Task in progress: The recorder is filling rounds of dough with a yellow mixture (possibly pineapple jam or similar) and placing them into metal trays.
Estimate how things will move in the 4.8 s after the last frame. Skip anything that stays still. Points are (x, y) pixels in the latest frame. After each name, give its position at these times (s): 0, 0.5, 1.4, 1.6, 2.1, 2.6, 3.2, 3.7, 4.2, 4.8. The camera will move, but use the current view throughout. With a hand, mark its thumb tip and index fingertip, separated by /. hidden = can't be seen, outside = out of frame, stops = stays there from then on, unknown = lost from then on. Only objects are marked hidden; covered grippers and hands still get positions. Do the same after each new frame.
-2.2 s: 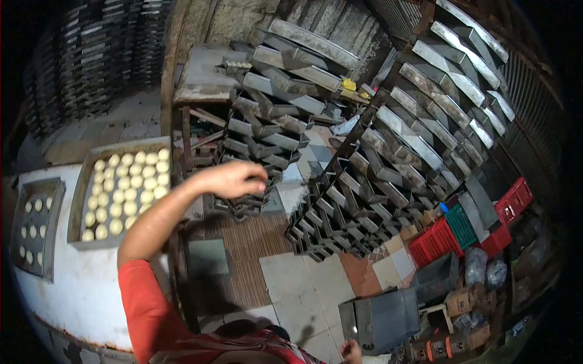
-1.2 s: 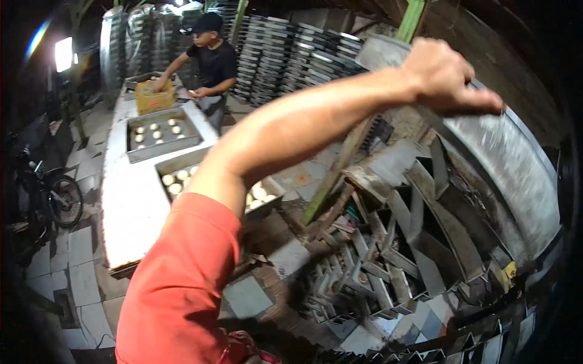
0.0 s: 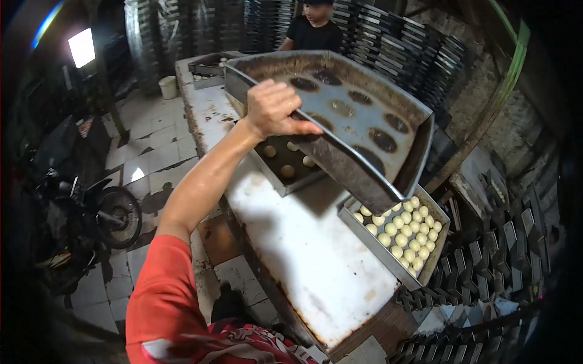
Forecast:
metal baking tray with dark round marks: (339, 118) (300, 139) (311, 167) (311, 167) (304, 156) (297, 152) stops
metal spoon: hidden hidden hidden (285, 356) (278, 353) (273, 348) (209, 352) outside outside outside
left hand: (320, 135)/(285, 113) (267, 138)/(258, 124) (253, 161)/(249, 166) (250, 148)/(249, 154) (247, 139)/(252, 130) (283, 124)/(290, 121) (340, 140)/(343, 139) (314, 131)/(315, 132) (167, 163)/(164, 156) (366, 219)/(368, 213)
right hand: (338, 333)/(336, 337) (295, 318)/(291, 320) outside (283, 359)/(280, 360) (294, 358)/(290, 358) (268, 349)/(267, 350) outside outside outside outside

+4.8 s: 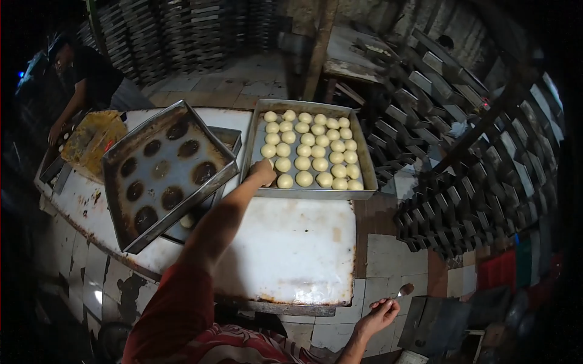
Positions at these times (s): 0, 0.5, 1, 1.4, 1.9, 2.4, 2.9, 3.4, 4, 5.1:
metal spoon: (397, 295) (155, 280) (65, 147) (78, 151) (92, 155) (88, 189) (93, 171) (99, 155) (93, 194) (106, 219)
pale round of dough: (266, 178) (153, 297) (115, 283) (86, 247) (79, 198) (77, 184) (76, 223) (80, 214) (76, 184) (85, 276)
left hand: (273, 175)/(271, 167) (156, 302)/(153, 288) (114, 282)/(117, 275) (84, 244)/(87, 240) (76, 196)/(82, 191) (70, 180)/(79, 177) (69, 223)/(79, 218) (77, 213)/(84, 208) (70, 185)/(77, 178) (78, 275)/(87, 268)
right hand: (393, 302)/(390, 301) (164, 291)/(165, 289) (70, 154)/(73, 152) (115, 158)/(118, 158) (94, 158)/(98, 159) (93, 194)/(90, 192) (105, 151)/(107, 151) (100, 153)/(104, 154) (97, 200)/(96, 196) (91, 288)/(83, 279)

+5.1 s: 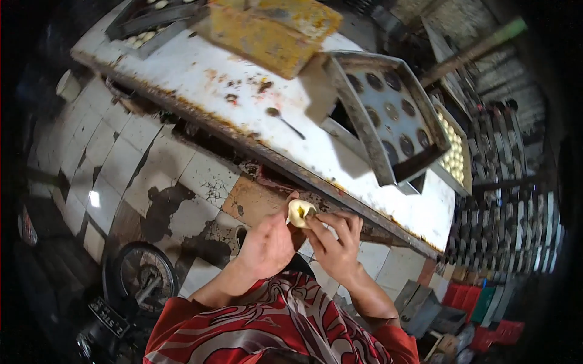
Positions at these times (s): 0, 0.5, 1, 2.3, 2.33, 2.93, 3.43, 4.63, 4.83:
pale round of dough: (301, 213) (401, 258) (416, 242) (441, 229) (441, 232) (407, 230) (422, 223) hidden hidden
left hand: (282, 214)/(303, 199) (395, 247)/(398, 242) (416, 229)/(419, 231) (439, 221)/(436, 221) (439, 223)/(438, 225) (403, 216)/(406, 219) (421, 223)/(424, 214) (400, 222)/(398, 210) (406, 228)/(404, 215)
right hand: (306, 233)/(310, 220) (393, 276)/(408, 266) (417, 267)/(424, 262) (444, 231)/(447, 226) (443, 230)/(445, 225) (405, 241)/(417, 230) (420, 240)/(426, 234) (417, 227)/(418, 227) (425, 204)/(424, 205)

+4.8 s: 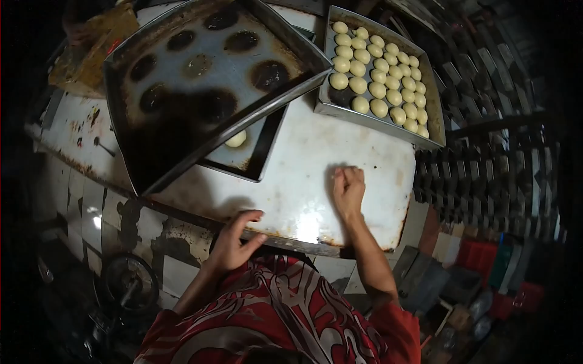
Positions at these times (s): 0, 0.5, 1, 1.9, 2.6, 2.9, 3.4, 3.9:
metal spoon: (103, 146) (103, 146) (103, 146) (103, 146) (57, 104) (67, 89) (83, 69) (86, 124)
pale round of dough: hidden (207, 172) (174, 139) stops
pale round of dough: (360, 105) (357, 103) (355, 102) (139, 256) (93, 155) (93, 149) (82, 140) (69, 119)
left hand: (261, 238)/(257, 215) (217, 262)/(226, 238) (217, 251)/(221, 233) (128, 278)/(130, 264) (78, 176)/(79, 155) (69, 150)/(81, 137) (62, 134)/(74, 128) (49, 129)/(58, 112)
right hand: (338, 180)/(339, 182) (205, 185)/(200, 157) (340, 86)/(349, 85) (102, 222)/(107, 221) (63, 109)/(67, 108) (91, 62)/(95, 61) (82, 63)/(87, 62) (91, 131)/(91, 127)

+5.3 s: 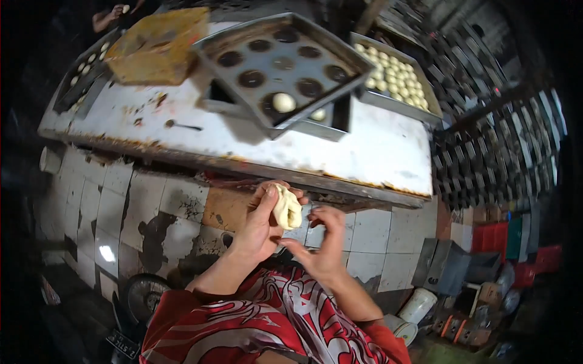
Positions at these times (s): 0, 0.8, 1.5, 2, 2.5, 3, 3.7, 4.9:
pale round of dough: (286, 207) (378, 179) (376, 153) (389, 175) (362, 202) (377, 148) hidden (309, 84)
left hand: (272, 191)/(285, 189) (388, 140)/(380, 118) (373, 155)/(375, 152) (392, 168)/(392, 163) (360, 188)/(368, 188) (388, 159)/(385, 141) (335, 179)/(329, 161) (346, 178)/(343, 171)
right hand: (286, 239)/(312, 215) (377, 195)/(389, 162) (382, 174)/(382, 159) (398, 188)/(402, 179) (379, 214)/(384, 204) (403, 148)/(400, 146) (383, 159)/(382, 157) (375, 86)/(380, 84)

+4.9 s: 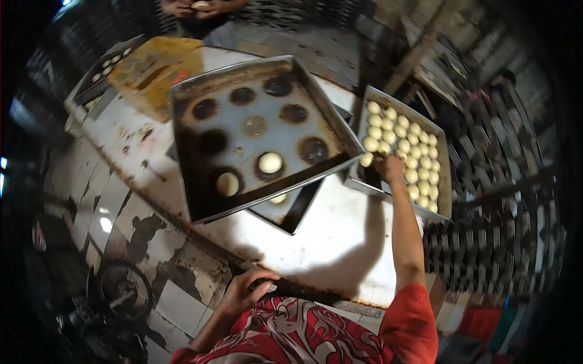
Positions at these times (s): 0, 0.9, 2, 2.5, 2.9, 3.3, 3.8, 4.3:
metal spoon: (152, 169) (152, 169) hidden (138, 98) (164, 146) (156, 164) stops
pale round of dough: (382, 162) (149, 275) (108, 149) (109, 110) (102, 133) (97, 206) (125, 261) (282, 298)
left hand: (268, 285)/(273, 275) (145, 278)/(150, 266) (103, 156)/(115, 149) (104, 114)/(117, 109) (92, 139)/(104, 125) (95, 210)/(103, 185) (124, 260)/(135, 245) (264, 281)/(281, 280)
right hand: (379, 163)/(387, 161) (144, 196)/(149, 191) (169, 103)/(173, 103) (129, 99)/(132, 98) (163, 154)/(162, 149) (97, 189)/(101, 192) (144, 278)/(134, 270) (281, 314)/(297, 307)

